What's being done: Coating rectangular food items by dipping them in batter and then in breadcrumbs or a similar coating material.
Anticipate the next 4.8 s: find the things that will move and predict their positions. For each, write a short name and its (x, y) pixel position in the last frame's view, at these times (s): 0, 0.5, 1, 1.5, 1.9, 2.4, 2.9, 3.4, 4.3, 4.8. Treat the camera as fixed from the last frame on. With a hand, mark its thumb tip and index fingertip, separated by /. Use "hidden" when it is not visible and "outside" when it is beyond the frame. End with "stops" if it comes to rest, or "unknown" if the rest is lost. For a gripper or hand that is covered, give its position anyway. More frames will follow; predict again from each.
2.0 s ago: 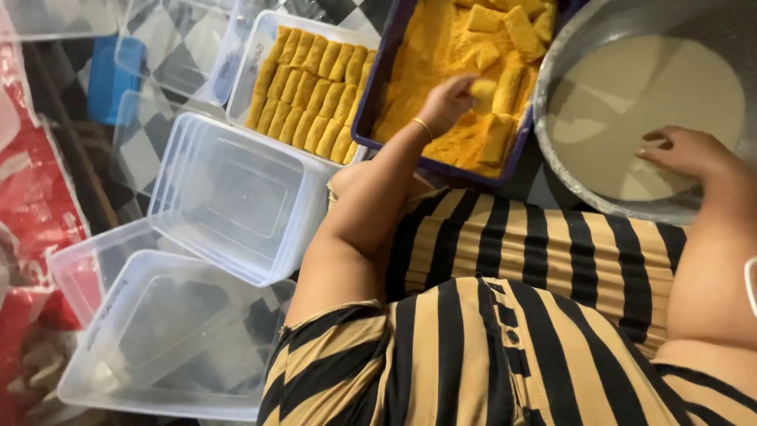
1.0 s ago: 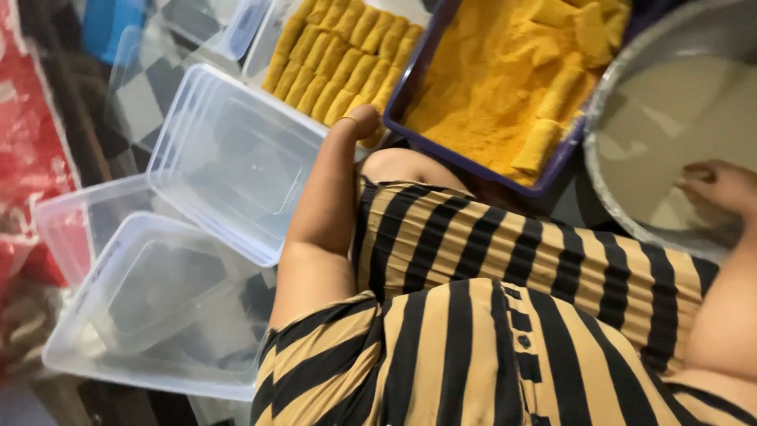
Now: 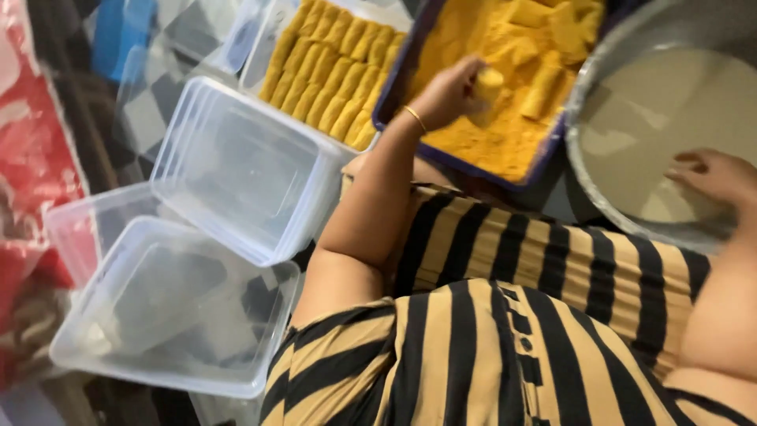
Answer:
breaded roll: (486, 92) (354, 128) (350, 128) stops
breaded roll: (542, 90) (542, 90) (542, 90) (547, 84) (533, 63) (340, 109) (327, 119) stops
breaded roll: (529, 14) (529, 14) (529, 14) (529, 14) (529, 14) (529, 14) (529, 14) (522, 14) (531, 77) (471, 68)
breaded roll: (522, 51) (522, 51) (522, 51) (522, 51) (522, 51) (522, 51) (522, 51) (526, 64) (535, 91) (491, 127)
left hand: (473, 104)/(479, 72) (358, 112)/(353, 111) (379, 87)/(380, 74) (543, 100)/(530, 81) (520, 82)/(521, 48) (349, 93)/(342, 91) (379, 63)/(377, 41) (530, 28)/outside (516, 73)/(527, 57) (456, 83)/(468, 64)
right hand: (670, 176)/(681, 160) (660, 181)/(669, 170) (666, 166)/(685, 153) (669, 176)/(681, 161) (661, 174)/(674, 160) (660, 178)/(673, 166) (660, 173)/(676, 161) (655, 175)/(666, 162) (657, 170)/(667, 158) (652, 175)/(666, 162)

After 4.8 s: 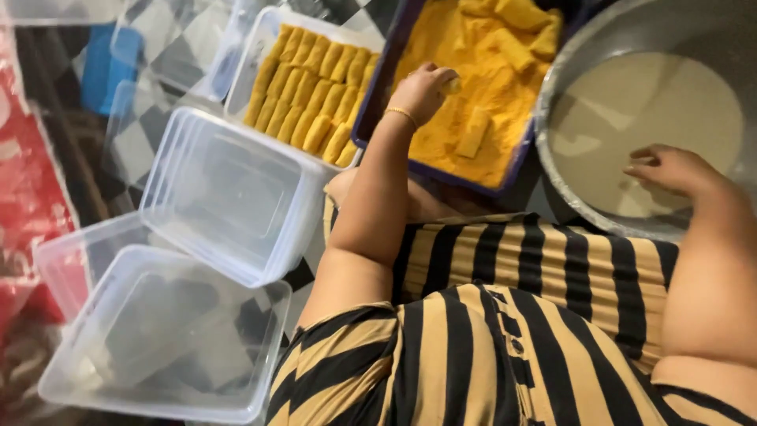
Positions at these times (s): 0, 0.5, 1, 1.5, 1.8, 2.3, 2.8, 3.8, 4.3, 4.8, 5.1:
breaded roll: (450, 83) (305, 132) (308, 133) (306, 140) (311, 130) stops
breaded roll: (522, 13) (522, 13) (522, 13) (522, 13) (522, 13) (538, 12) (510, 26) (479, 52) (427, 85) (421, 67) (462, 93)
left hand: (437, 97)/(447, 80) (311, 107)/(311, 112) (314, 131)/(310, 132) (316, 138)/(306, 142) (422, 78)/(421, 57) (556, 25)/(568, 11) (538, 46)/(530, 41) (509, 68)/(497, 65) (429, 99)/(429, 81) (432, 78)/(418, 74) (468, 98)/(468, 72)
right hand: (628, 174)/(640, 162) (634, 186)/(645, 175) (633, 186)/(647, 172) (629, 183)/(641, 170) (631, 174)/(646, 162) (617, 165)/(621, 152) (618, 160)/(619, 150) (626, 163)/(632, 148) (628, 170)/(638, 154) stops

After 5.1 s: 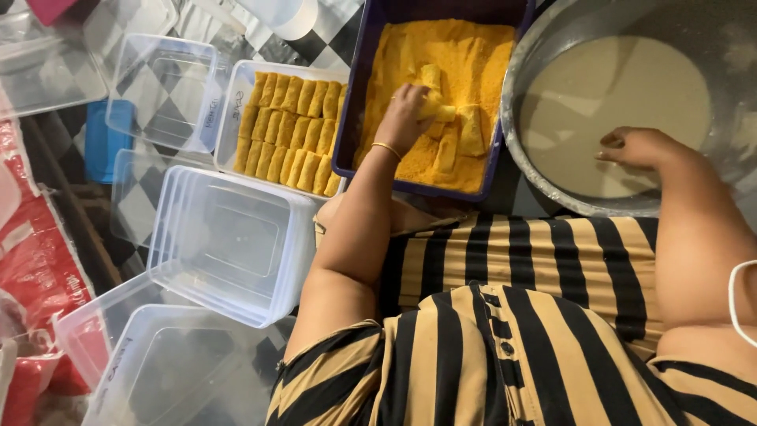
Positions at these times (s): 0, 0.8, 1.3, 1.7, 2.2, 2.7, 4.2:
breaded roll: (427, 108) (434, 132) (434, 132) (434, 132) (434, 132) (428, 124) (400, 85)
breaded roll: (441, 112) (419, 114) (388, 88) (265, 147) (280, 157) (269, 159) (269, 159)
left hand: (429, 113)/(425, 89) (422, 125)/(425, 104) (384, 106)/(385, 78) (284, 128)/(276, 125) (287, 145)/(273, 134) (432, 135)/(430, 113) (394, 82)/(397, 71)

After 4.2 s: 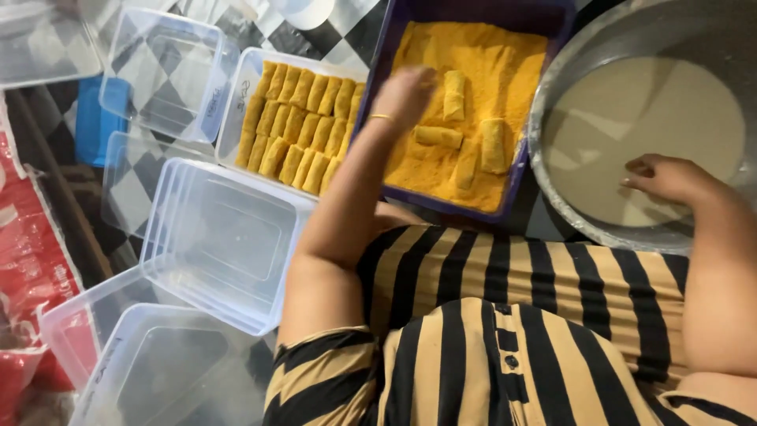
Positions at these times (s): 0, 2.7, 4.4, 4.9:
breaded roll: (422, 83) hidden (291, 158) (291, 158)
breaded roll: (454, 95) (268, 132) hidden (277, 157)
breaded roll: (438, 137) (438, 137) (288, 92) (258, 155)
left hand: (422, 82)/(424, 70) (303, 111)/(294, 103) (301, 93)/(306, 87) (438, 143)/(434, 149)
right hand: (625, 182)/(639, 169) (652, 177)/(663, 163) unknown

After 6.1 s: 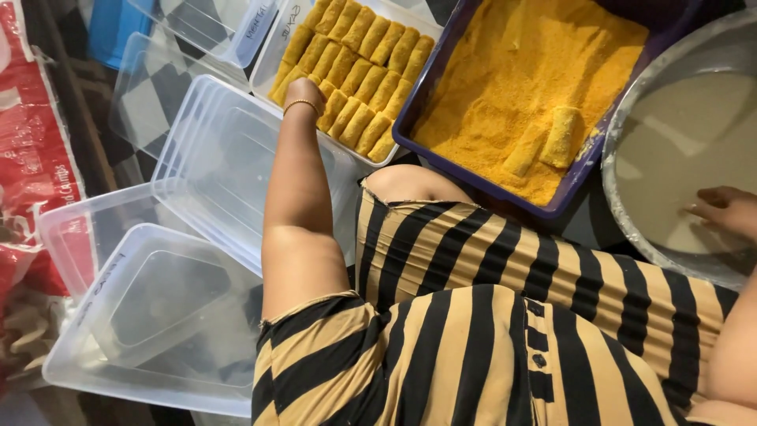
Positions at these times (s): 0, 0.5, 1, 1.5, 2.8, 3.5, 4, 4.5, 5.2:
breaded roll: (525, 149) (525, 149) (530, 142) (544, 130) (277, 82) (273, 92) stops
breaded roll: (562, 136) (562, 136) (562, 136) (562, 136) (562, 136) (539, 127) (552, 137) (384, 61) (399, 103)
left hand: (318, 100)/(323, 104) (486, 76)/(485, 75) (527, 161)/(531, 133) (540, 136)/(542, 113) (276, 91)/(272, 92) (558, 128)/(548, 106) (557, 160)/(570, 130) (395, 75)/(382, 41) (401, 96)/(406, 94)
right hand: (687, 208)/(708, 195) (689, 199)/(701, 186) (697, 201)/(712, 187) (693, 201)/(708, 188) (705, 224)/(718, 205) (683, 200)/(701, 184) (696, 200)/(712, 184) (674, 206)/(685, 199) (672, 214)/(686, 203)

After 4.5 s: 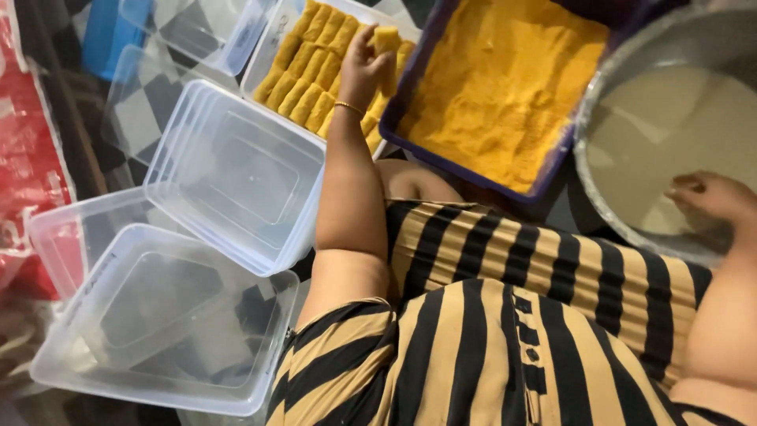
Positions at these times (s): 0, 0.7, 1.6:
breaded roll: (386, 50) (397, 99) (491, 43)
left hand: (397, 61)/(385, 27) (399, 90)/(404, 89) (494, 61)/(492, 32)

